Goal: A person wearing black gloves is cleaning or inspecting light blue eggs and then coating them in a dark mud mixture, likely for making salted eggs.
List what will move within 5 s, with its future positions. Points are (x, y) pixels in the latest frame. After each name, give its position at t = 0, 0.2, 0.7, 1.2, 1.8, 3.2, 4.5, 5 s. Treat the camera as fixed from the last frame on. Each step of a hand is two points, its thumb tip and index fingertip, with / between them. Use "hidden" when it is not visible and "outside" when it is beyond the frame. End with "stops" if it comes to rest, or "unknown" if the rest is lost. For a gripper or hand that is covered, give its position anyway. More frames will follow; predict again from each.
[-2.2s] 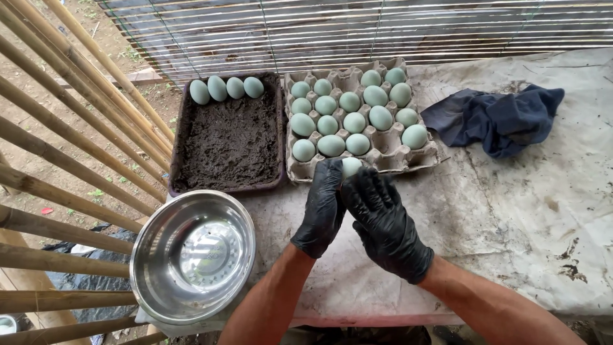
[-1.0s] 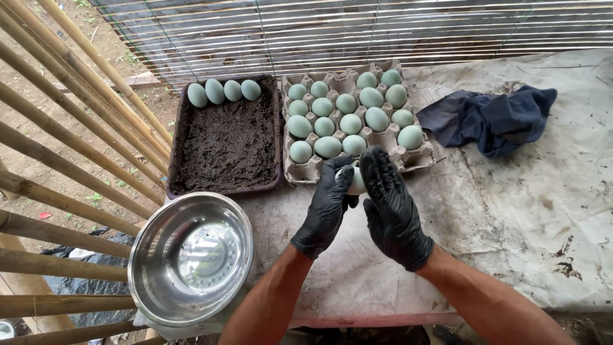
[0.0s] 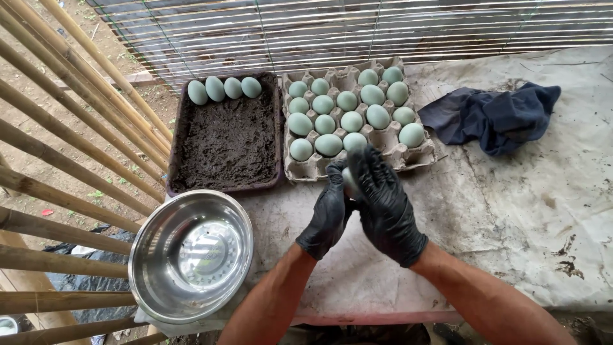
light blue egg: (350, 180) (344, 174) (350, 182) (338, 182) (348, 186) (359, 188) hidden (346, 206)
left hand: (332, 154)/(352, 155) (331, 157)/(347, 157) (336, 158)/(352, 163) (330, 159)/(348, 170) (329, 161)/(350, 171) (349, 169)/(363, 178) (331, 188)/(342, 192) (338, 188)/(355, 196)
right hand: (353, 195)/(351, 163) (352, 210)/(347, 176) (356, 197)/(351, 164) (349, 216)/(341, 187) (349, 201)/(345, 167) (349, 203)/(346, 168) (339, 219)/(329, 189) (350, 214)/(338, 180)

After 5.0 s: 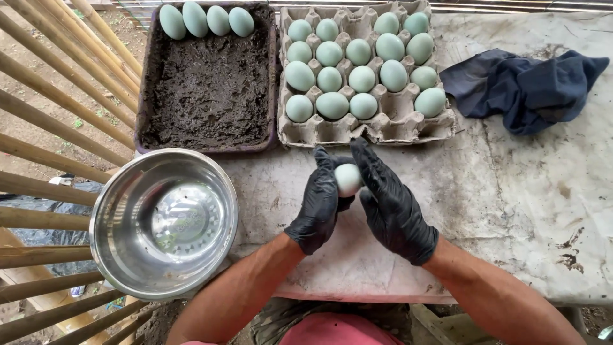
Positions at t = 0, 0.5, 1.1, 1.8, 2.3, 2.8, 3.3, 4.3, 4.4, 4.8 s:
light blue egg: (348, 178) (341, 176) (342, 162) (338, 176) (335, 162) (333, 165) (330, 169) (333, 176) (339, 184) (345, 188)
dark gray sandpaper piece: hidden hidden hidden hidden hidden (339, 175) (339, 199) (331, 195) hidden hidden
left hand: (341, 158)/(359, 168) (332, 159)/(357, 171) (334, 148)/(344, 140) (319, 149)/(342, 165) (320, 144)/(341, 157) (329, 144)/(345, 156) (314, 148)/(340, 163) (327, 152)/(344, 174) (329, 149)/(350, 175) (335, 160)/(355, 185)
right hand: (358, 195)/(348, 153) (347, 199)/(342, 161) (342, 201)/(336, 163) (343, 195)/(334, 161) (338, 210)/(326, 176) (340, 207)/(330, 173) (332, 215)/(331, 183) (332, 225)/(328, 183) (341, 208)/(338, 163) (342, 218)/(339, 168)

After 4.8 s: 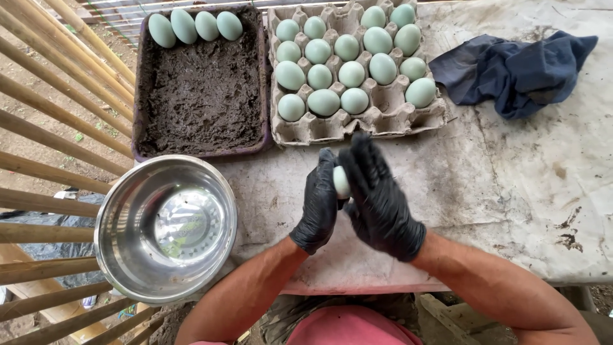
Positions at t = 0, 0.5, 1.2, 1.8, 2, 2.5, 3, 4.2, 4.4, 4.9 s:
light blue egg: (341, 182) (332, 171) (337, 169) (341, 164) (334, 151) (337, 156) (340, 160) (330, 153) (336, 157) (351, 165)
dark gray sandpaper piece: hidden hidden hidden hidden hidden (344, 167) hidden hidden hidden (364, 172)
left hand: (330, 156)/(352, 178) (329, 164)/(343, 179) (335, 160)/(352, 170) (330, 148)/(345, 144) (323, 142)/(343, 137) (338, 152)/(347, 144) (330, 147)/(341, 145) (320, 140)/(334, 137) (353, 163)/(349, 138) (352, 158)/(356, 159)
right hand: (340, 211)/(333, 163) (326, 222)/(316, 187) (326, 227)/(317, 197) (341, 198)/(338, 157) (331, 206)/(326, 166) (340, 190)/(338, 146) (345, 191)/(347, 152) (341, 192)/(337, 156) (337, 190)/(335, 153) (350, 180)/(352, 141)

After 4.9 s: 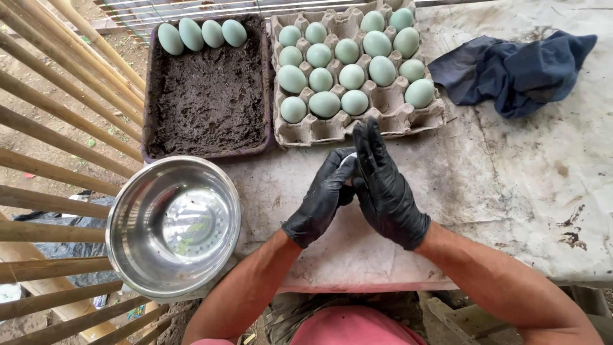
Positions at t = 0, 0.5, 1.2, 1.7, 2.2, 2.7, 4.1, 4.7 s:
light blue egg: (350, 163) (339, 148) (340, 160) (334, 159) (337, 163) (340, 167) (327, 163) (336, 171)
dark gray sandpaper piece: (361, 169) (358, 171) (353, 175) (350, 176) (348, 178) (345, 180) (334, 208) (345, 187)
left hand: (350, 157)/(355, 157) (339, 139)/(345, 136) (337, 144)/(347, 146) (327, 135)/(343, 141) (333, 140)/(343, 144) (329, 136)/(343, 134) (316, 144)/(338, 157) (321, 140)/(342, 158)
right hand: (347, 177)/(349, 139) (338, 191)/(337, 155) (339, 178)/(340, 144) (338, 196)/(339, 157) (327, 195)/(325, 156) (336, 182)/(335, 143) (327, 210)/(322, 171) (337, 195)/(333, 155)

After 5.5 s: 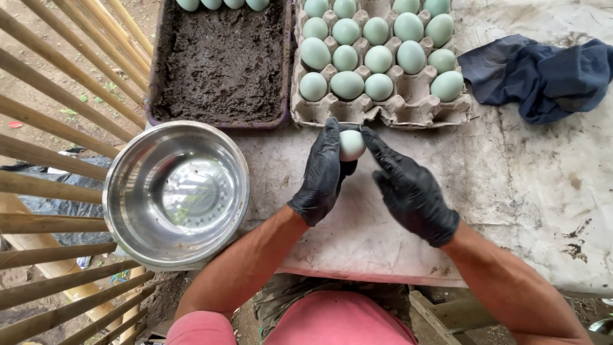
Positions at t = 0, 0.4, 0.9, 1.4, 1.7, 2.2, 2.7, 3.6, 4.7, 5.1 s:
light blue egg: (351, 145) (368, 139) (376, 148) (375, 159) (366, 166) (246, 37) (253, 11) (240, 11) (240, 11) (252, 10)
dark gray sandpaper piece: (397, 154) (410, 146) (397, 161) (390, 156) (395, 155) stops
stainless steel bowl: (176, 196) (176, 196) (176, 196) (176, 196) (176, 196) (176, 196) (176, 196) (180, 195) (332, 182) (332, 182)
left hand: (338, 122)/(359, 128) (376, 144)/(368, 119) (397, 156)/(380, 125) (386, 171)/(378, 143) (375, 181)/(373, 144) (249, 55)/(246, 27) (248, 10)/(255, 11) (119, 168)/(129, 168) (201, 47)/(212, 31) (234, 21)/outside
right hand: (374, 175)/(372, 155) (412, 132)/(415, 124) (406, 148)/(414, 123) (406, 162)/(417, 167) (406, 163)/(416, 160) (371, 210)/(367, 192) (372, 206)/(366, 182) (361, 208)/(347, 193) (385, 162)/(384, 131) (380, 160)/(380, 129)

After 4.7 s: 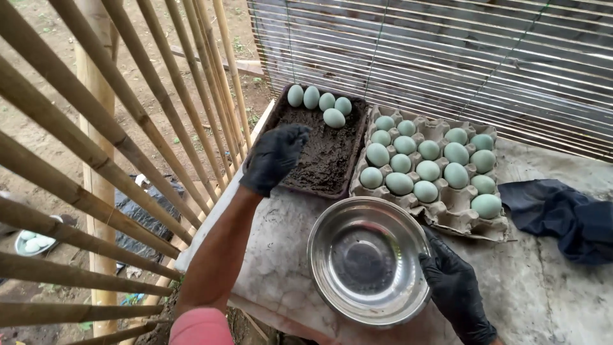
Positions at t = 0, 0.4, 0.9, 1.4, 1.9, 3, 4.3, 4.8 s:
light blue egg: (333, 118) (337, 119) (337, 120) (335, 123) (340, 130) (339, 128) (335, 122) (311, 123)
stainless steel bowl: (370, 261) (369, 261) (368, 263) (367, 264) (366, 269) (365, 273) stops
left hand: (303, 136)/(313, 129) (322, 123)/(340, 112) (330, 122)/(339, 116) (326, 121)/(335, 119) (321, 125)/(344, 122) (346, 132)/(341, 114) (331, 133)/(329, 118) (304, 137)/(310, 113)
right hand: (421, 255)/(423, 229) (416, 252)/(419, 226) (417, 259)/(423, 234) (419, 262)/(423, 237) (419, 270)/(425, 245) (417, 276)/(426, 249) stops

